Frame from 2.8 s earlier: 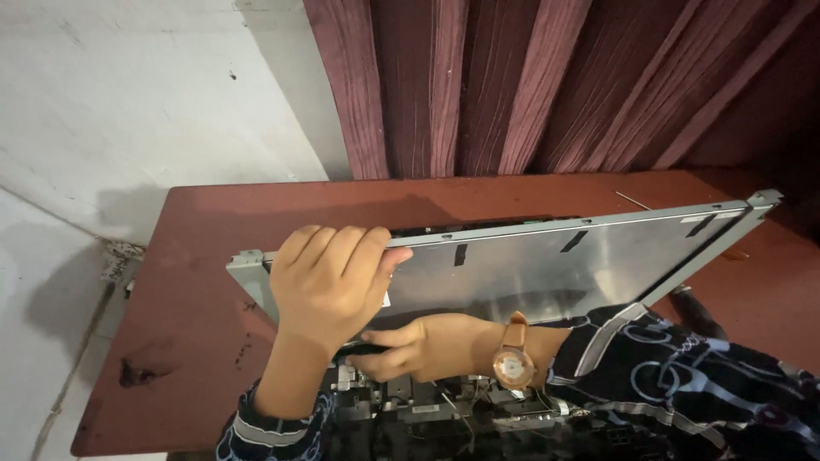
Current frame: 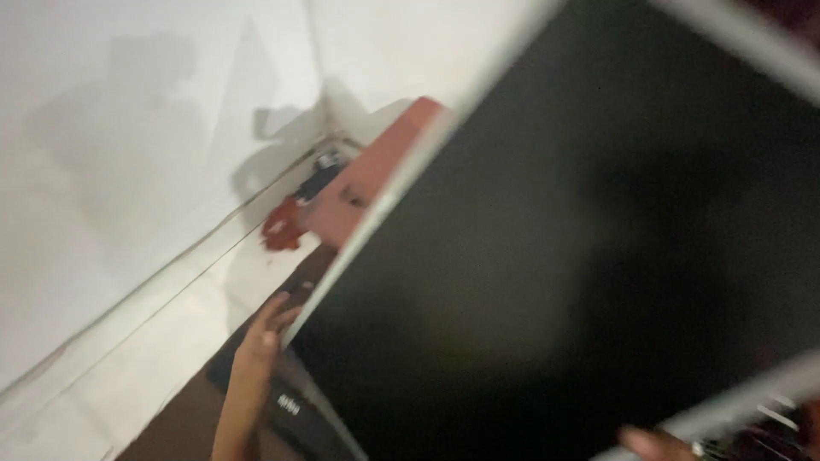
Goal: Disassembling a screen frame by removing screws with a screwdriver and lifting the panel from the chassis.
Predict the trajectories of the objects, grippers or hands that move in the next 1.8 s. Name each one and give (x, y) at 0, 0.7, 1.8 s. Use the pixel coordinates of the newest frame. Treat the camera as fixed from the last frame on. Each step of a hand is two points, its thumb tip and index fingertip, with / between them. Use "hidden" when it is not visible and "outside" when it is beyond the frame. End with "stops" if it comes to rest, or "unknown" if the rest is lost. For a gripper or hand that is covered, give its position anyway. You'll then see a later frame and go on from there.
LCD screen panel with silver frame: (577, 243) (308, 353) (339, 316)
left hand: (271, 330)/(290, 303) (268, 405)/(280, 437) (306, 375)/(315, 378)
right hand: (603, 415)/(598, 415) (352, 335)/(351, 321) (397, 347)/(391, 335)

